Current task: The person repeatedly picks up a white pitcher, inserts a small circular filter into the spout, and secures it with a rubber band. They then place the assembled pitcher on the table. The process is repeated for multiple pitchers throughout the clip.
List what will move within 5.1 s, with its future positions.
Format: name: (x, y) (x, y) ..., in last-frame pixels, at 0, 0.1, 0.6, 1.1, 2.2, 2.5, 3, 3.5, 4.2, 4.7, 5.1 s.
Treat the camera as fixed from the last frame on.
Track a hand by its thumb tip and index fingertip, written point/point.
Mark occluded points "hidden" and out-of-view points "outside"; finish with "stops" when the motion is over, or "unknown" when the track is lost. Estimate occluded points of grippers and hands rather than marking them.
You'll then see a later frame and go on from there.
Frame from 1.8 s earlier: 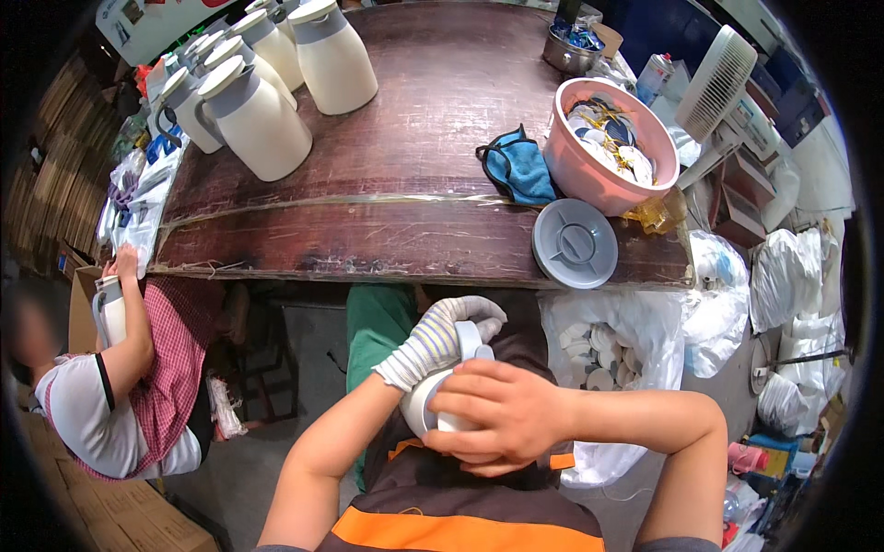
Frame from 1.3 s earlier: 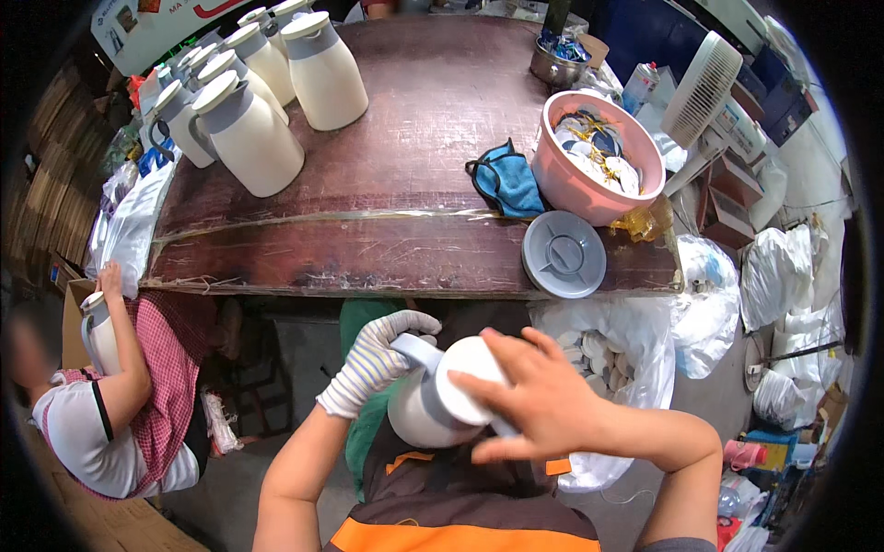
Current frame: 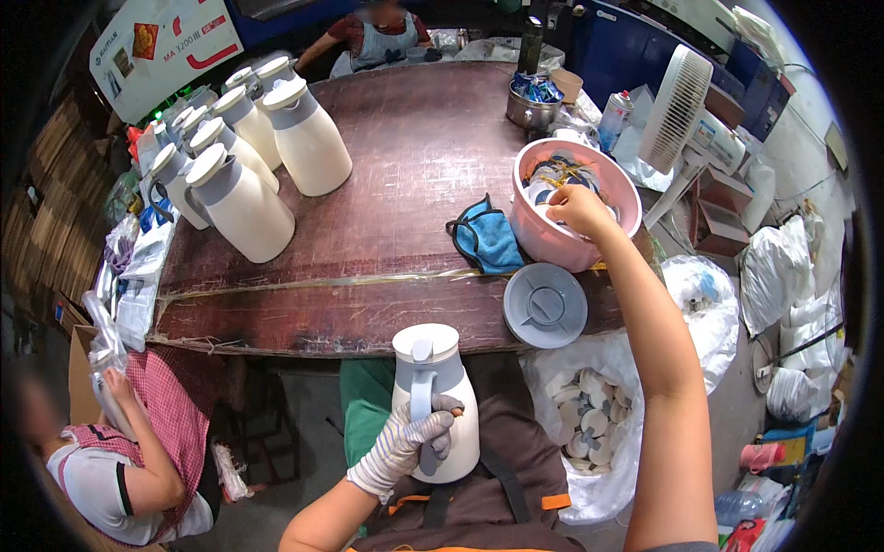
white pitcher with grey handle: (437, 407) (429, 412) (384, 435) (378, 434) (337, 456) (327, 459) (366, 454) (390, 431) (412, 416) (382, 445) (215, 360)
white pitcher lid: (425, 341) (412, 354) (315, 399) (334, 392) (254, 435) (245, 446) (310, 443) (358, 401) (399, 362) (354, 407) (173, 305)
round tag with yellow band: hidden (553, 208) (569, 204) (463, 386) (487, 362) (455, 428) (469, 391) (462, 373) (441, 421) (368, 407) (208, 375)
left hand: (449, 415)/(459, 409) (445, 415)/(455, 409) (409, 393)/(436, 401) (404, 402)/(405, 397) (399, 411)/(393, 389) (387, 413)/(387, 389) (405, 412)/(399, 395) (407, 400)/(402, 383) (386, 367)/(380, 360) (374, 405)/(374, 397) (203, 386)/(202, 352)
right hand: (551, 213)/(552, 205) (552, 201)/(552, 198) (593, 195)/(583, 204) (472, 373)/(464, 373) (496, 352)/(492, 350) (472, 429)/(468, 425) (491, 374)/(480, 377) (481, 359)/(468, 361) (459, 416)/(453, 414) (458, 418)/(454, 412) (467, 422)/(463, 419)

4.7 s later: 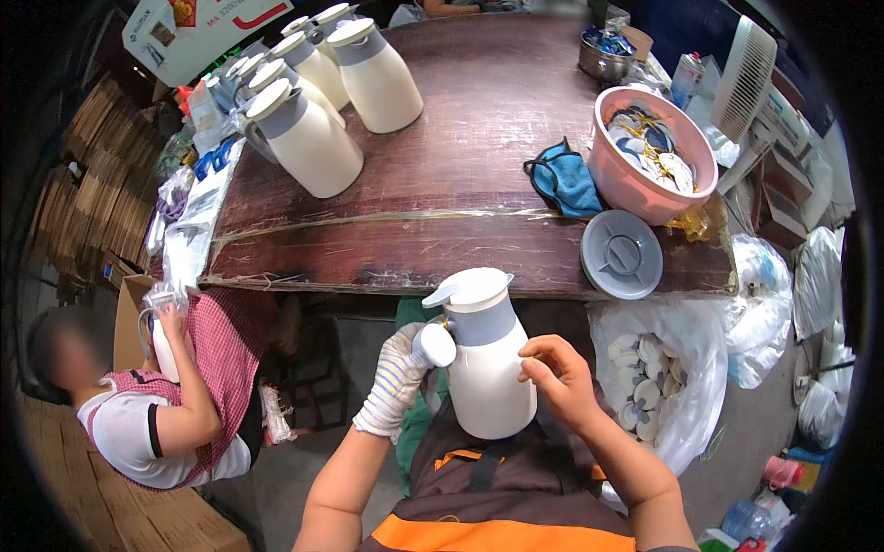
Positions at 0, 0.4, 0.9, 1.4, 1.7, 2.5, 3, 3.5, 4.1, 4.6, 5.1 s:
white pitcher with grey handle: (488, 359) (334, 255) (268, 192) (156, 323) stops
white pitcher lid: (474, 286) (269, 207) (226, 161) (149, 290) stops
round tag with yellow band: (435, 345) (263, 302) hidden hidden hidden hidden hidden hidden hidden hidden hidden
white pitcher with grey handle: (309, 141) (309, 141) (309, 141) (309, 141) (310, 138) (243, 176) stops
white pitcher with grey handle: (377, 79) (377, 79) (377, 79) (377, 79) (377, 79) (377, 79) (362, 77) (282, 115) (267, 123) stops
left hand: (443, 342)/(442, 336) (256, 313)/(258, 279) (327, 231)/(303, 224) (307, 219)/(287, 216) (377, 195)/(370, 175) (409, 152)/(410, 130) (433, 113)/(414, 97) (349, 140)/(324, 134) (436, 207)/(422, 186) (486, 231)/(473, 206) (482, 233)/(473, 215)
right hand: (527, 364)/(523, 358) (535, 371)/(531, 368) (539, 370)/(537, 367) (556, 339)/(555, 330) (555, 349)/(554, 340) (548, 351)/(548, 342) (554, 346)/(551, 334) (555, 345)/(554, 332) (544, 345)/(546, 338) stops

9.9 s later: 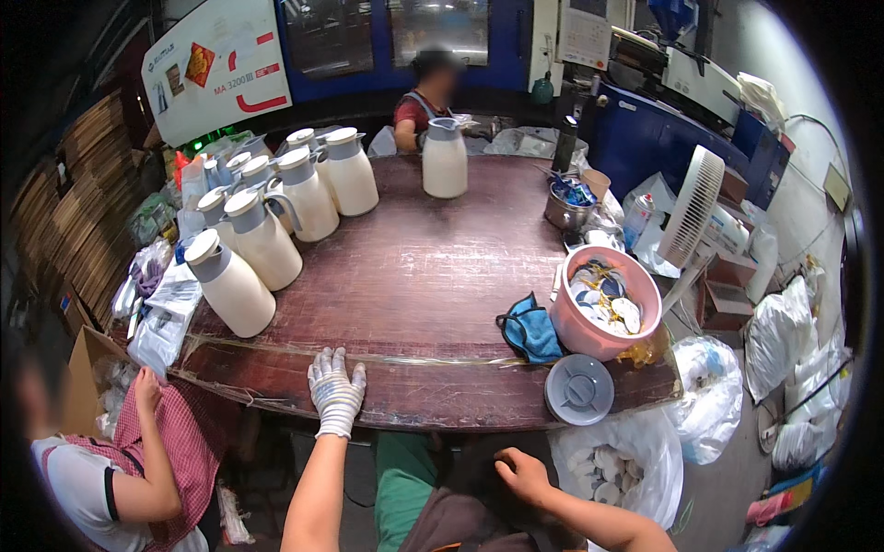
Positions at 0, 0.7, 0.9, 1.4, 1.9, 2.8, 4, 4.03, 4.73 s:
white pitcher with grey handle: (445, 160) (469, 212) (462, 217) (480, 505) (505, 500) (505, 491) (491, 499) (484, 497) (467, 475)
white pitcher lid: hidden hidden hidden hidden hidden hidden (539, 490) (529, 496) (545, 466)
left hand: (363, 367)/(342, 349) (361, 373)/(342, 354) (358, 374)/(339, 356) (457, 434)/(461, 436) (492, 479)/(483, 471) (492, 464)/(483, 461) (483, 499)/(482, 480) (476, 495)/(476, 479) (512, 497)/(500, 484)
right hand: (497, 464)/(497, 456) (461, 194)/(469, 161) (462, 216)/(473, 189) (525, 515)/(527, 499) (591, 470)/(600, 460) (565, 464)/(587, 449) (519, 507)/(533, 463) (513, 511)/(524, 468) (524, 487)/(543, 440)

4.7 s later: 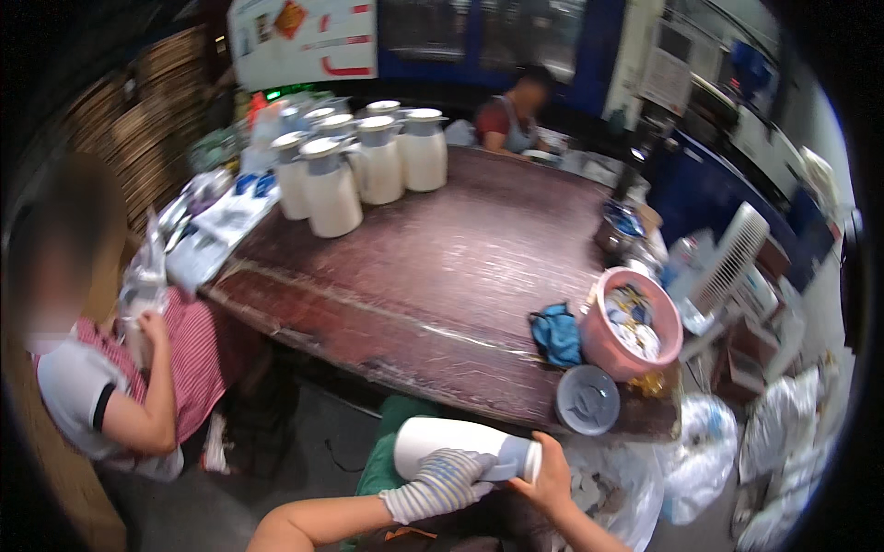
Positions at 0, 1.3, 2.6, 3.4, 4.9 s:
white pitcher with grey handle: (459, 451) (506, 461) (477, 446) (472, 446) (464, 448)
white pitcher lid: (533, 462) (567, 407) (499, 389) (493, 389) (488, 390)
left hand: (494, 484)/(486, 469) (480, 495)/(486, 489) (465, 437)/(477, 439) (440, 436)/(442, 432) (446, 441)/(444, 424)
right hand: (508, 479)/(538, 436) (532, 420)/(533, 386) (523, 439)/(519, 435) (528, 449)/(519, 450) (517, 444)/(512, 445)

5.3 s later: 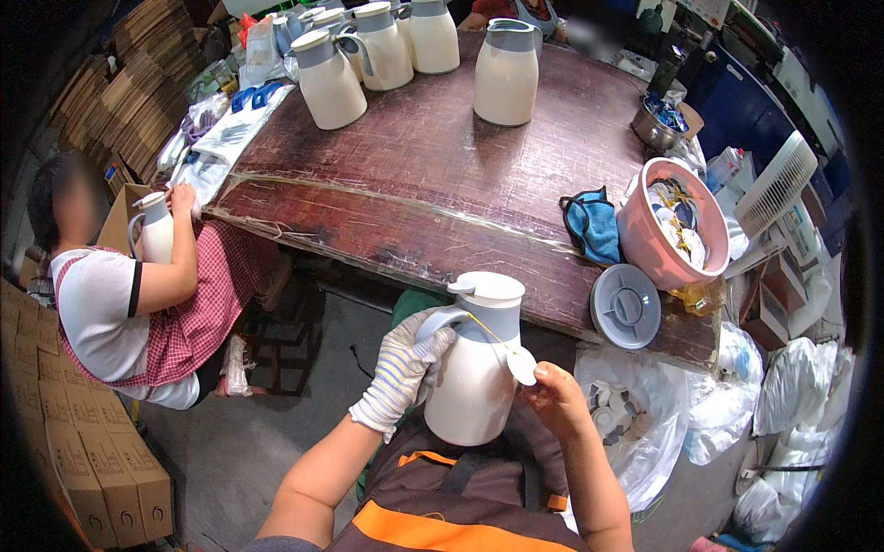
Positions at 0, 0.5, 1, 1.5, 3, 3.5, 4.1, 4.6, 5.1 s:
white pitcher with grey handle: (474, 364) (347, 221) (260, 148) (259, 140) stops
white pitcher lid: (489, 288) (305, 138) (228, 109) (229, 101) stops
round tag with yellow band: (521, 366) (289, 192) hidden hidden hidden hidden hidden hidden hidden
white pitcher with grey handle: (506, 75) (506, 75) (506, 75) (506, 75) (431, 414) (488, 389) (488, 400) (462, 396) (448, 400)
white pitcher lid: hidden hidden hidden hidden hidden (591, 431) (570, 394) (527, 397) (490, 433)
left hand: (455, 334)/(456, 317) (286, 223)/(282, 208) (316, 196)/(297, 189) (475, 107)/(479, 81) (432, 286)/(443, 326) (462, 335)/(457, 335) (498, 418)/(501, 395) (459, 391)/(476, 371) (509, 343)/(512, 326)
right hand: (539, 369)/(532, 376) (521, 390)/(512, 390) (521, 390)/(516, 391) (526, 374)/(528, 372) (584, 398)/(580, 394) (580, 434)/(600, 425) (545, 417)/(570, 352) (499, 425)/(513, 364) (474, 468)/(463, 423)

